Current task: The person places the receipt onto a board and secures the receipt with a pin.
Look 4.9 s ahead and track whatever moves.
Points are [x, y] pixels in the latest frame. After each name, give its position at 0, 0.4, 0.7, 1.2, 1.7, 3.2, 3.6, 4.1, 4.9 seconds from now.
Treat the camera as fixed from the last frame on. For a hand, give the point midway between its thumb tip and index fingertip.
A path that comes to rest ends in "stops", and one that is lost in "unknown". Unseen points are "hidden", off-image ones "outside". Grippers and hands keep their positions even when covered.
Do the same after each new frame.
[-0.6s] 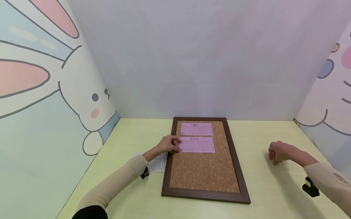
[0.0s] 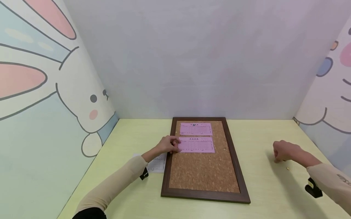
pale blue pin: hidden [256, 154] [256, 153] [253, 154] [252, 154] [249, 149] [228, 139] [200, 140] [193, 140]

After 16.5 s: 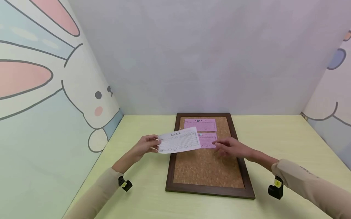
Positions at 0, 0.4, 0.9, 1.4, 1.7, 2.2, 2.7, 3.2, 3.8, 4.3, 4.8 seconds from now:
white receipt: [179, 141] [191, 148] [192, 152] [193, 154] [196, 154] [200, 159] stops
left hand: [160, 143] [172, 149] [173, 152] [177, 156] [179, 155] [182, 156] [182, 159] [182, 161] [180, 163] [178, 163] [176, 164]
right hand: [215, 146] [207, 149] [208, 155] [211, 159] [214, 159] [219, 165] [220, 166] [221, 166] [226, 168] [235, 167] [247, 168]

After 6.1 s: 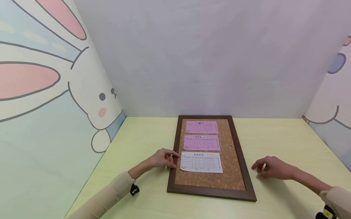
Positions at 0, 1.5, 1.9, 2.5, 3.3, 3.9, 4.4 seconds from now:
orange pin: [296, 167] [296, 167] [295, 168] [281, 165] [265, 161] [263, 163] [262, 164]
right hand: [259, 175] [307, 173] [300, 172] unknown

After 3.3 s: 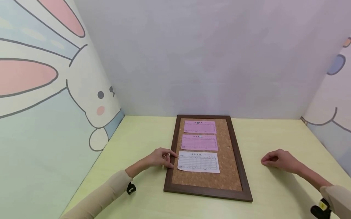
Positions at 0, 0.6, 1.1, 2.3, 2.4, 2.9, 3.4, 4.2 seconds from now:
orange pin: [262, 162] [260, 163] [259, 164] [251, 159] [249, 159] [245, 157] [236, 159] [225, 160]
right hand: [267, 166] [264, 168] [263, 169] [255, 163] [253, 163] [248, 161] [239, 162] [228, 164]

